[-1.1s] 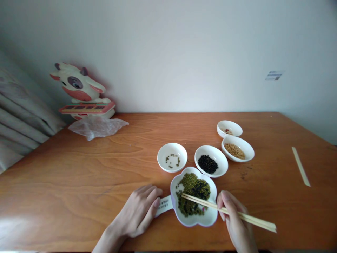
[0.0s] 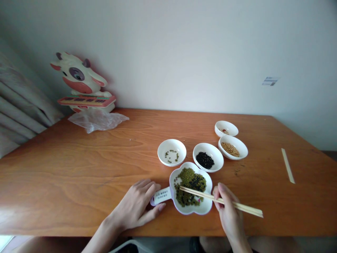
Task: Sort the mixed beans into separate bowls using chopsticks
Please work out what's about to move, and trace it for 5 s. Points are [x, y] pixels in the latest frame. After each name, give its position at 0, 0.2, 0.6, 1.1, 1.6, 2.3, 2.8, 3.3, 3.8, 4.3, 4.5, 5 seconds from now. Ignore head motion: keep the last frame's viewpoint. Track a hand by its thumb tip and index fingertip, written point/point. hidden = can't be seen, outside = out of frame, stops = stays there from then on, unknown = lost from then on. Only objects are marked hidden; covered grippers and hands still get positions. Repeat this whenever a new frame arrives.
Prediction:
pair of wooden chopsticks: [220, 201] [222, 199] [231, 205] [238, 212] [233, 212] [222, 206] [214, 208] [215, 208] [213, 208] [213, 207] [216, 208] [222, 211]
left hand: [162, 204]/[160, 196] [162, 203]/[160, 195] [158, 201]/[156, 194] [158, 190]/[158, 193] [159, 192]/[156, 200] [160, 193]/[152, 205] stops
right hand: [221, 186]/[219, 203] [225, 186]/[222, 202] [236, 192]/[226, 202] [248, 204]/[231, 212] [238, 202]/[222, 208] [230, 198]/[212, 201] [223, 202]/[202, 201] [218, 198]/[201, 203] [223, 206]/[200, 204] [222, 200]/[200, 204] [226, 202]/[203, 206] [243, 208]/[211, 206]

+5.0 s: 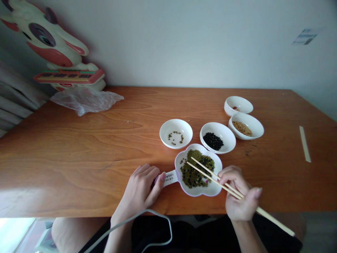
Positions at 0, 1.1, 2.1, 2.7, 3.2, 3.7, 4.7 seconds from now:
pair of wooden chopsticks: [235, 194] [246, 199] [244, 197] [249, 197] [296, 153] [286, 149] [251, 172]
small black bean: hidden hidden hidden [196, 166] [228, 132] hidden hidden
right hand: [263, 194]/[220, 188] [280, 200]/[230, 192] [283, 201]/[227, 192] [291, 200]/[234, 194] outside/[285, 154] outside/[276, 151] [257, 163]/[233, 175]

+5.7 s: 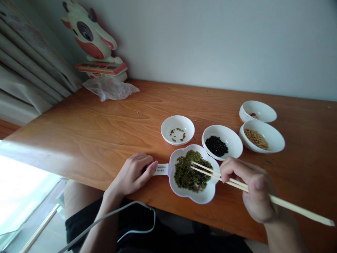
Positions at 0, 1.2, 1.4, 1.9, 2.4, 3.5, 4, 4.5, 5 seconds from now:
pair of wooden chopsticks: [250, 189] [250, 190] [248, 188] [249, 188] [262, 192] [240, 193] [239, 194] [239, 195] [240, 202]
right hand: [261, 181]/[230, 188] [258, 181]/[229, 187] [255, 179]/[228, 186] [258, 179]/[228, 186] [283, 185]/[238, 190] [253, 186]/[221, 193] [249, 186]/[220, 194] [244, 187]/[219, 195] [239, 198]/[220, 199]

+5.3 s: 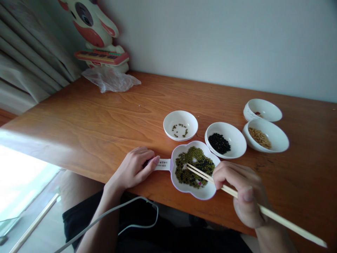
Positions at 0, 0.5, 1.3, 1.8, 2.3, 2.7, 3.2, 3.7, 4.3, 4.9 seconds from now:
pair of wooden chopsticks: [244, 199] [240, 193] [249, 189] [244, 188] [244, 188] [243, 188] [284, 176] [263, 200] [246, 191] [237, 188]
right hand: [245, 192]/[223, 195] [216, 175]/[213, 188] [237, 172]/[218, 182] [246, 176]/[215, 182] [246, 176]/[216, 183] [245, 173]/[216, 184] outside/[265, 173] [303, 200]/[227, 189] [252, 178]/[216, 184] [241, 176]/[211, 183]

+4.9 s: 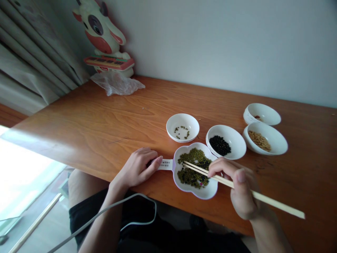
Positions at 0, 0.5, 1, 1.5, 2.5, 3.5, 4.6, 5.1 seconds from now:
pair of wooden chopsticks: [236, 186] [235, 187] [235, 190] [240, 192] [259, 191] [240, 190] [234, 188] [235, 189]
right hand: [239, 175]/[212, 182] [238, 176]/[211, 183] [239, 180]/[211, 187] [248, 182]/[213, 189] [303, 190]/[231, 186] [251, 185]/[214, 187] [240, 178]/[209, 184] [241, 178]/[211, 186]

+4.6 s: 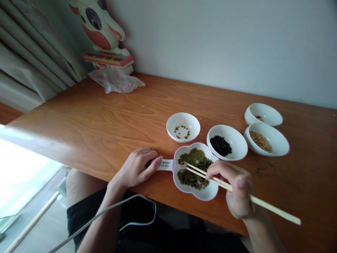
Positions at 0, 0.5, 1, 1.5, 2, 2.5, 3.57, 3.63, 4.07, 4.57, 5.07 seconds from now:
pair of wooden chopsticks: [236, 190] [238, 191] [247, 193] [241, 191] [248, 194] [241, 191] [249, 194] [260, 195] [333, 191] outside [283, 198]
right hand: [243, 181]/[210, 185] [244, 180]/[212, 188] [264, 186]/[219, 188] [248, 180]/[215, 187] [267, 186]/[219, 188] [250, 182]/[214, 188] [262, 185]/[220, 190] [283, 189]/[226, 190] outside/[292, 174] outside/[288, 186] [270, 172]/[237, 184]

